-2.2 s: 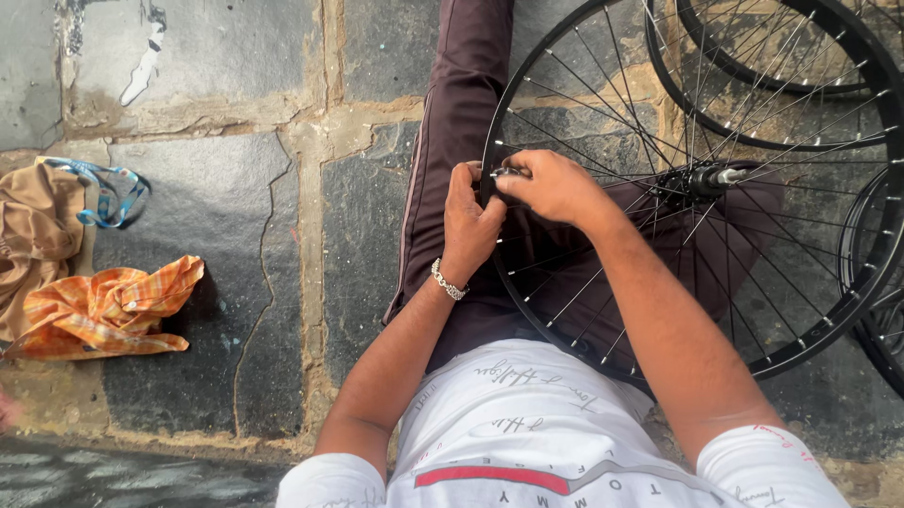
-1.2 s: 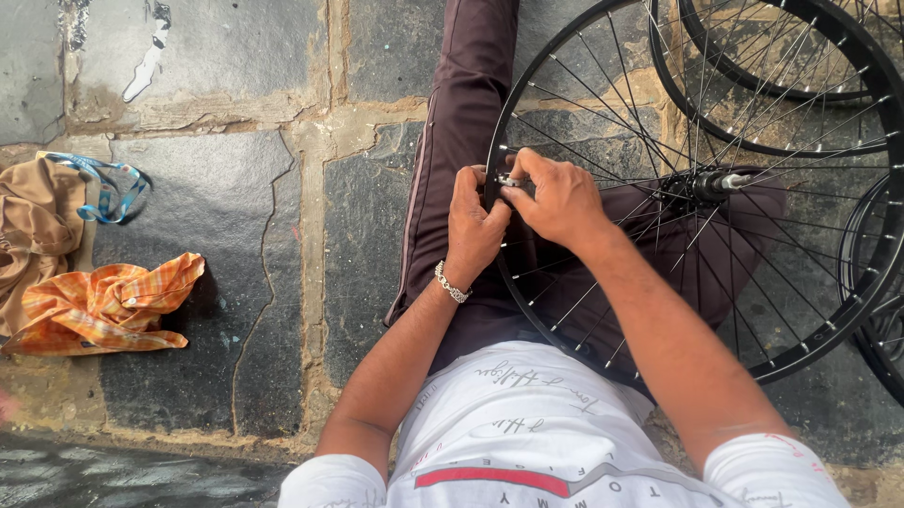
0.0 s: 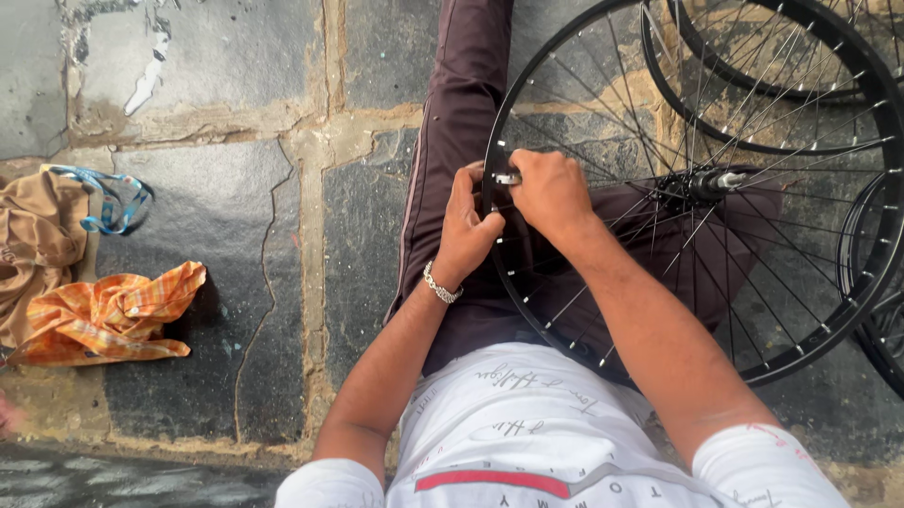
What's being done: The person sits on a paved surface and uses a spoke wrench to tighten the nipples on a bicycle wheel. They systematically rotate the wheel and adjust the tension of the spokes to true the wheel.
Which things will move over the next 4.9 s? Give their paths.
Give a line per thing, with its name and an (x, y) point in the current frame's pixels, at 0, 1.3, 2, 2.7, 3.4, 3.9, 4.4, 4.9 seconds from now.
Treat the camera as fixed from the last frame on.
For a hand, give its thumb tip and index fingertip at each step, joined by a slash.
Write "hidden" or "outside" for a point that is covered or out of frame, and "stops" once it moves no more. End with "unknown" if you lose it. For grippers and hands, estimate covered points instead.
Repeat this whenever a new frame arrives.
black spoked bicycle wheel: (698, 186) (703, 191) (680, 193) stops
round metal spoke wrench: (507, 179) (514, 161) (518, 149) (510, 155) (511, 155) (512, 153) (502, 145) (505, 144)
left hand: (498, 215)/(492, 165) (502, 214)/(498, 156) (487, 199)/(485, 159) (494, 191)/(489, 141) (498, 194)/(494, 143) stops
right hand: (512, 176)/(515, 166) (511, 160)/(519, 151) (519, 149)/(525, 143) (511, 138)/(518, 148) (515, 140)/(520, 156) (516, 132)/(522, 139) (506, 138)/(509, 139) (511, 138)/(517, 135)

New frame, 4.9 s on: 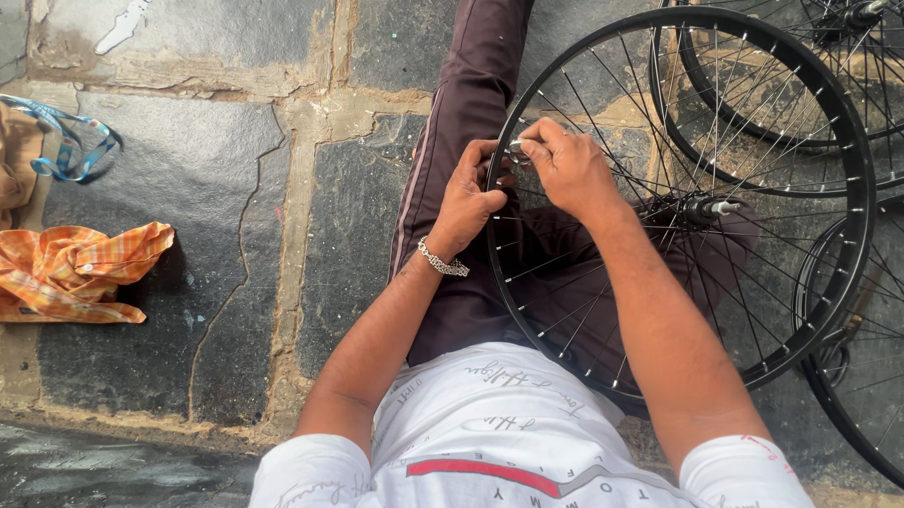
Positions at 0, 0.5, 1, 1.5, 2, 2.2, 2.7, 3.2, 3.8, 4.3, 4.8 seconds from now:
black spoked bicycle wheel: (681, 209) (683, 207) (687, 206) (686, 210) (691, 210) (692, 208) (691, 209) (692, 209) (694, 210) (694, 210) (706, 209)
round metal spoke wrench: (518, 147) (520, 153) (523, 159) (522, 161) (527, 157) (525, 161) (526, 158) (525, 156) (525, 155) (524, 156) (540, 137)
left hand: (502, 197)/(509, 146) (503, 198)/(505, 146) (505, 200)/(508, 147) (505, 200)/(508, 148) (507, 202)/(510, 149) (506, 202)/(508, 150) (509, 202)/(510, 152) (507, 201)/(510, 153) (509, 199)/(509, 149) (510, 200)/(512, 153) (522, 204)/(511, 161)
right hand: (526, 141)/(530, 139) (524, 165)/(526, 160) (530, 165)/(534, 144) (533, 162)/(546, 143) (530, 172)/(539, 166) (533, 164)/(548, 151) (534, 170)/(541, 149) (525, 171)/(536, 164) (529, 169)/(539, 150) (521, 168)/(536, 170) (529, 152)/(548, 155)

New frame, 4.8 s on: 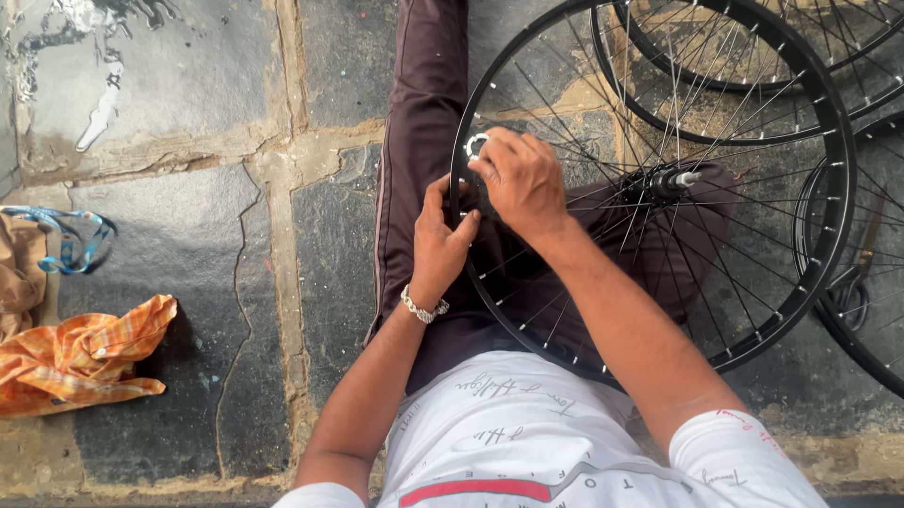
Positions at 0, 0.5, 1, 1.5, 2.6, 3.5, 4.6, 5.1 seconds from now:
round metal spoke wrench: (477, 147) (480, 168) (469, 176) (466, 176) (473, 179) stops
right hand: (470, 163)/(489, 162) (482, 165)/(495, 165) (476, 172)/(476, 164) (474, 177)/(476, 170) (484, 192)/(483, 137) (480, 194)/(484, 170) (481, 196)/(481, 186) (479, 191)/(491, 189)

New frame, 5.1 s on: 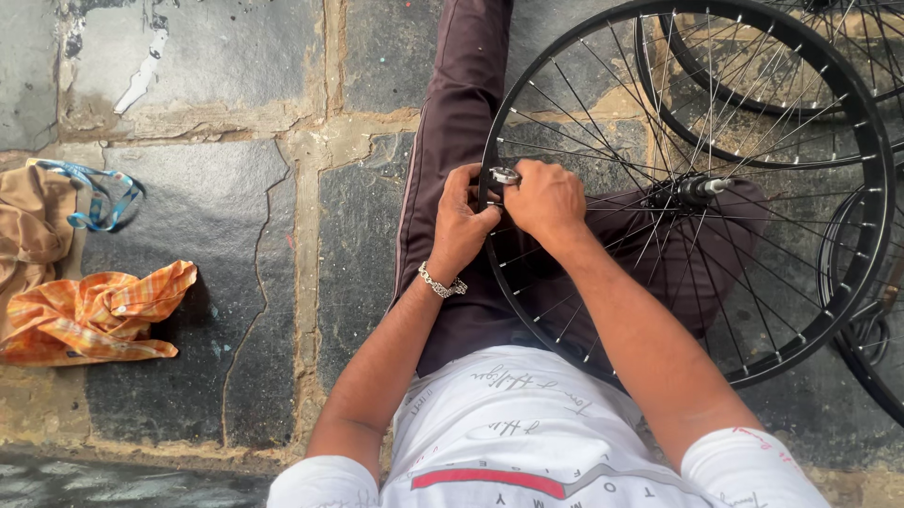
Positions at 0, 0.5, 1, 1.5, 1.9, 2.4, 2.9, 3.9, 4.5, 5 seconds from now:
left hand: (494, 209)/(490, 170) (492, 210)/(488, 171) (493, 209)/(488, 172) (494, 211)/(487, 172) (494, 213)/(489, 176) (493, 212)/(487, 174) (492, 211)/(488, 174) (505, 217)/(486, 194) (498, 204)/(483, 183) (497, 205)/(483, 184)
right hand: (511, 182)/(523, 181) (510, 179)/(512, 180) (508, 180)/(517, 173) (510, 194)/(515, 175) (502, 174)/(519, 183) (496, 192)/(515, 186) (503, 192)/(520, 177) (507, 169)/(518, 159) (508, 179)/(514, 173) (505, 173)/(507, 175)

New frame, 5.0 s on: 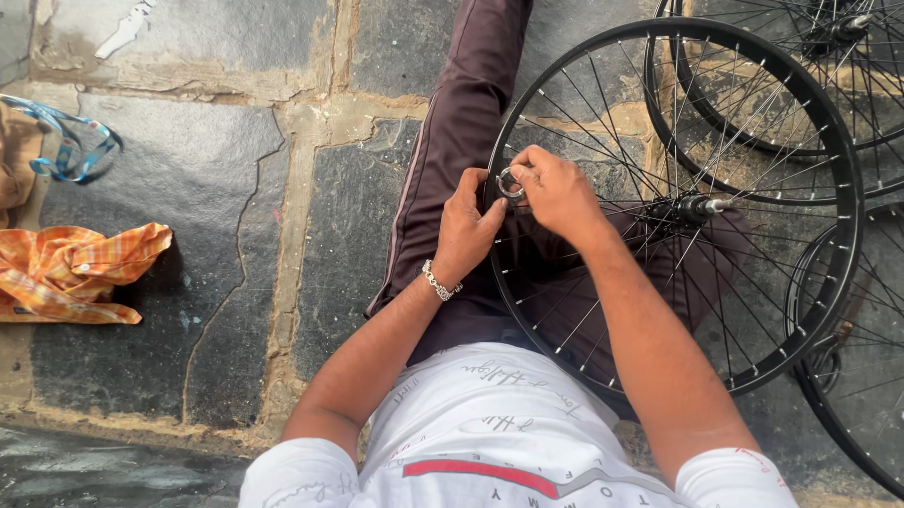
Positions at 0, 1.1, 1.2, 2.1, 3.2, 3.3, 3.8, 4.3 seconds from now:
right hand: (515, 171)/(516, 173) (522, 200)/(527, 179) (528, 201)/(522, 188) (528, 192)/(523, 191) (522, 202)/(524, 183) (525, 192)/(526, 196) (513, 203)/(530, 173) (519, 199)/(528, 187)

